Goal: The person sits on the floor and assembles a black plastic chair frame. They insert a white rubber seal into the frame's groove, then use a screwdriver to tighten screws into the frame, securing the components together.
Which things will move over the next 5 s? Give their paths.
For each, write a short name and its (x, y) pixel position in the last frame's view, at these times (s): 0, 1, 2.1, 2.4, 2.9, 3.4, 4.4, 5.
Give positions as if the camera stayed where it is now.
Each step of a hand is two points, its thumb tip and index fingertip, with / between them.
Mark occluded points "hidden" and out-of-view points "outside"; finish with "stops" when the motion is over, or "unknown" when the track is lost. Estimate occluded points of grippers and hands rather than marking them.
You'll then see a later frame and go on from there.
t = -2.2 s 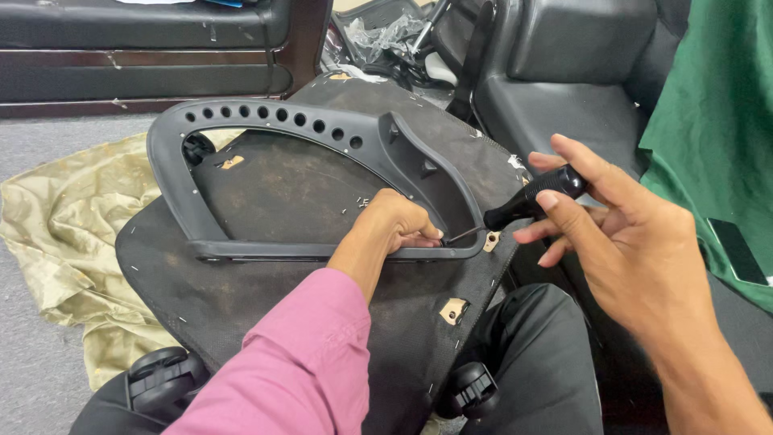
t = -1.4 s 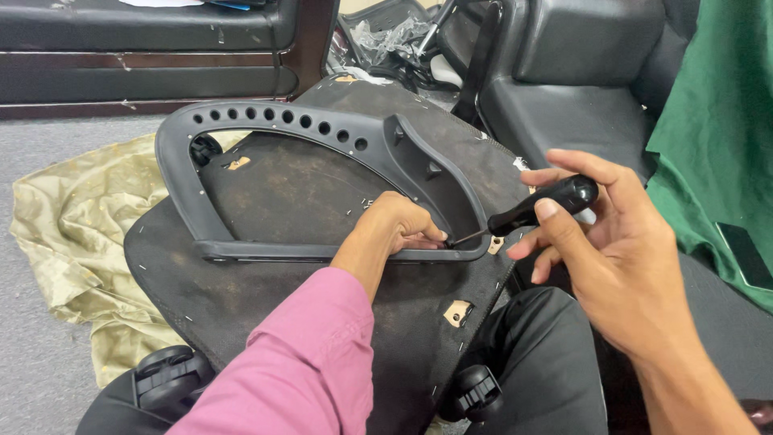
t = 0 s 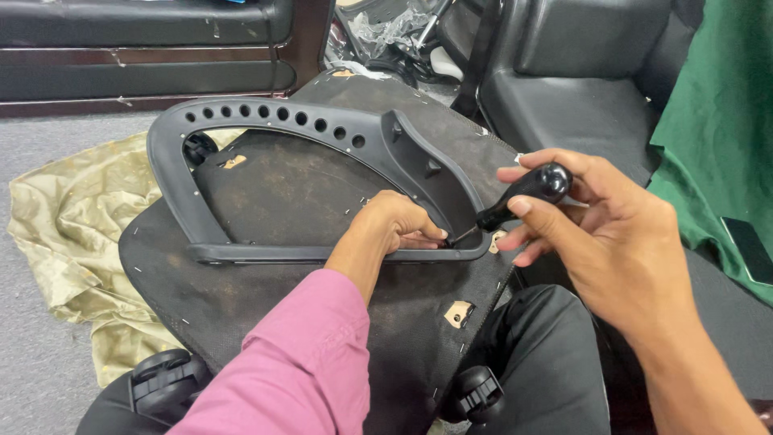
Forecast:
black-handled screwdriver: (507, 208) (463, 338) (408, 336) (419, 326) (525, 305) (645, 303) (627, 275) (484, 223)
black plastic armrest frame: (347, 151) (349, 149) (348, 154) (376, 119) (556, 115) (723, 164) (718, 198) (718, 198)
left hand: (440, 234)/(439, 223) (404, 188)/(391, 188) (294, 231)/(282, 246) (309, 201)/(282, 218) (476, 170)/(435, 180) (667, 186)/(635, 207) (655, 250)/(652, 261) (496, 119)/(507, 134)
right hand: (525, 203)/(526, 158) (488, 241)/(474, 266) (419, 236)/(414, 254) (446, 218)/(433, 239) (591, 218)/(566, 227) (737, 248)/(705, 256) (688, 244)/(662, 256) (500, 128)/(497, 139)

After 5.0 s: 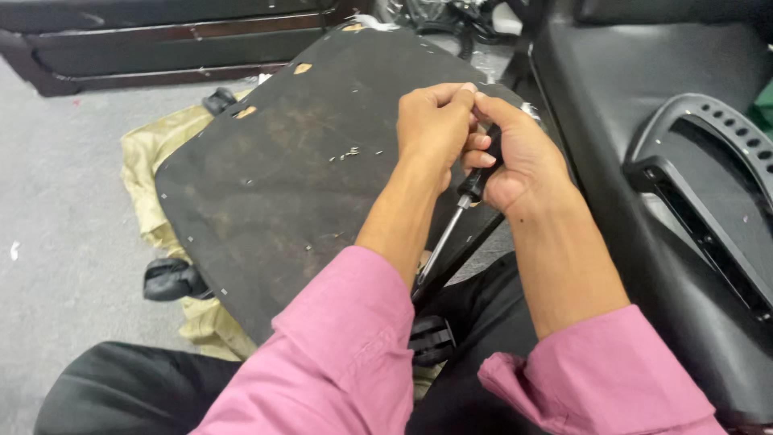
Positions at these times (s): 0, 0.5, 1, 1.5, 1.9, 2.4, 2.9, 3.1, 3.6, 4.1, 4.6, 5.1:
black-handled screwdriver: (467, 196) (253, 291) (87, 413) outside outside outside outside outside (169, 292) (377, 230) (407, 237) (407, 250)
black plastic armrest frame: hidden hidden outside outside outside outside outside outside outside (224, 123) (291, 143) (237, 155)
left hand: (470, 86)/(485, 102) (186, 187)/(215, 200) outside/(11, 329) outside outside outside outside outside (89, 277)/(60, 250) (336, 198)/(338, 166) (367, 209)/(368, 180) (325, 188)/(322, 160)
right hand: (478, 95)/(477, 108) (207, 188)/(208, 205) outside/(3, 349) outside outside outside outside outside (109, 179)/(138, 191) (385, 128)/(392, 149) (406, 138)/(410, 165) (345, 153)/(363, 175)

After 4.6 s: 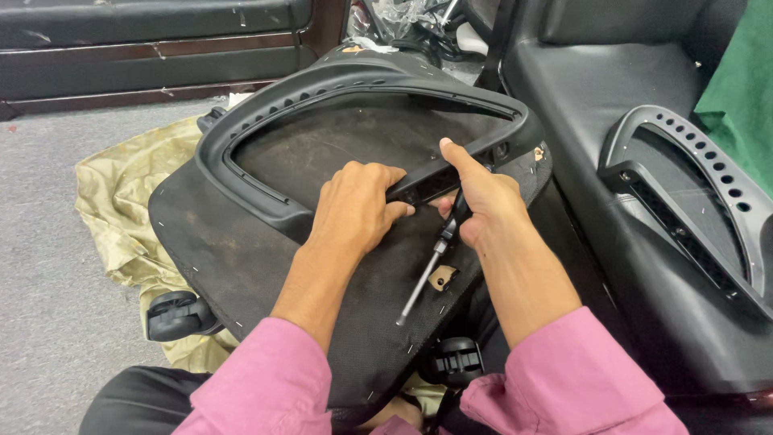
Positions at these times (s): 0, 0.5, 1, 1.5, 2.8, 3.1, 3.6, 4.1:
black-handled screwdriver: (444, 240) (455, 252) (144, 401) hidden outside (165, 316) (422, 132) (472, 76)
black plastic armrest frame: (360, 145) (331, 154) (285, 229) stops
curved light gray seal strip: outside outside outside outside outside outside (251, 79) (340, 60)
left hand: (410, 212)/(408, 184) (373, 191)/(369, 164) outside/(10, 339) outside unknown
right hand: (446, 143)/(447, 170) (395, 156)/(409, 179) outside/(22, 382) outside outside outside (387, 150)/(389, 131) (451, 105)/(464, 94)

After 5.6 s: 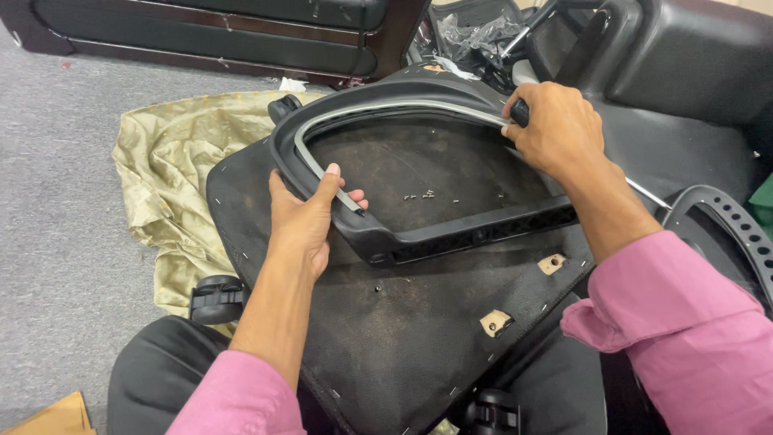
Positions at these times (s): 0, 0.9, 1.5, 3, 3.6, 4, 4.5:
black-handled screwdriver: (524, 116) (532, 108) (519, 108) (469, 173) (469, 161) (443, 180) (518, 153)
black plastic armrest frame: (423, 167) (431, 169) (430, 167) (451, 175) (439, 181) (439, 180) (444, 177)
curved light gray seal strip: (417, 104) (424, 97) (425, 98) (436, 105) (428, 106) stops
left hand: (337, 166)/(306, 162) (327, 170)/(293, 166) (335, 172)/(292, 165) (337, 187)/(319, 175) (335, 186)/(319, 174) (335, 186)/(317, 175) (326, 178)/(312, 171)
right hand: (506, 133)/(510, 115) (512, 128)/(514, 112) (504, 124)/(508, 108) (429, 182)/(440, 175) (421, 162)/(432, 155) (399, 187)/(408, 183) (493, 122)/(501, 140)

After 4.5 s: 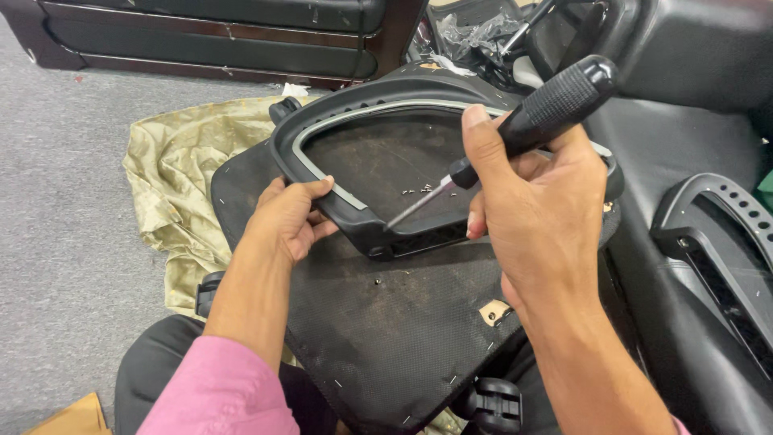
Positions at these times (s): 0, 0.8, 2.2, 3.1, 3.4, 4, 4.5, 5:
black-handled screwdriver: (501, 143) (385, 222) (400, 240) (350, 144) (353, 147) (421, 141) (416, 135) (481, 134)
black plastic armrest frame: (432, 167) (438, 167) (436, 171) (449, 167) (452, 172) (454, 180) (441, 176) (442, 170)
curved light gray seal strip: (425, 103) (433, 106) (431, 107) (436, 108) (442, 110) (449, 117) (438, 114) (445, 117)
left hand: (329, 179)/(315, 174) (317, 167)/(314, 170) (334, 182)/(316, 167) (347, 185)/(321, 158) (347, 190)/(312, 152) (347, 184)/(317, 138) (371, 175)/(388, 112) (410, 170)/(424, 110)
right hand: (476, 113)/(487, 131) (390, 240)/(394, 232) (398, 268)/(399, 229) (346, 151)/(352, 129) (351, 154)/(356, 138) (416, 140)/(423, 122) (414, 143)/(424, 123) (478, 146)/(490, 130)

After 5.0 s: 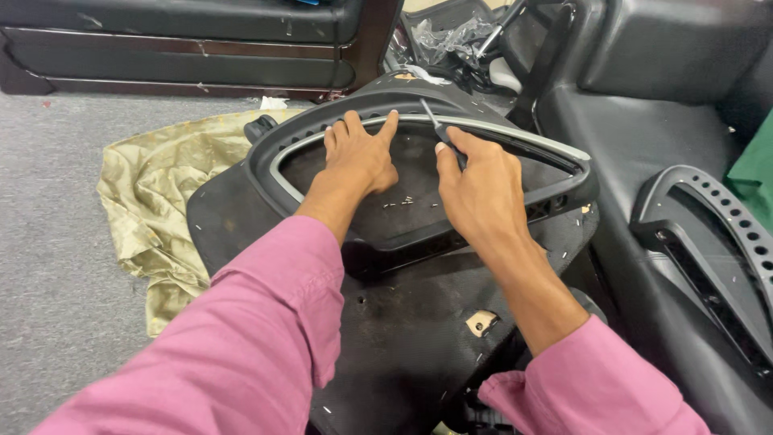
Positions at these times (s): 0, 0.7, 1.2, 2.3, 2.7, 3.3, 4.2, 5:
black-handled screwdriver: (444, 135) (516, 147) (564, 176) (612, 201) (585, 202) (610, 201) (607, 222) (525, 172)
left hand: (382, 174)/(391, 112) (451, 182)/(465, 111) (466, 183)/(493, 118) (508, 177)/(539, 142) (508, 176)/(533, 138) (510, 173)/(525, 133) (489, 185)/(509, 128) (473, 200)/(438, 112)
right hand: (442, 147)/(454, 130) (510, 164)/(522, 136) (561, 192)/(575, 165) (604, 220)/(631, 187) (575, 227)/(595, 196) (595, 233)/(627, 198) (596, 251)/(622, 215) (518, 193)/(529, 166)

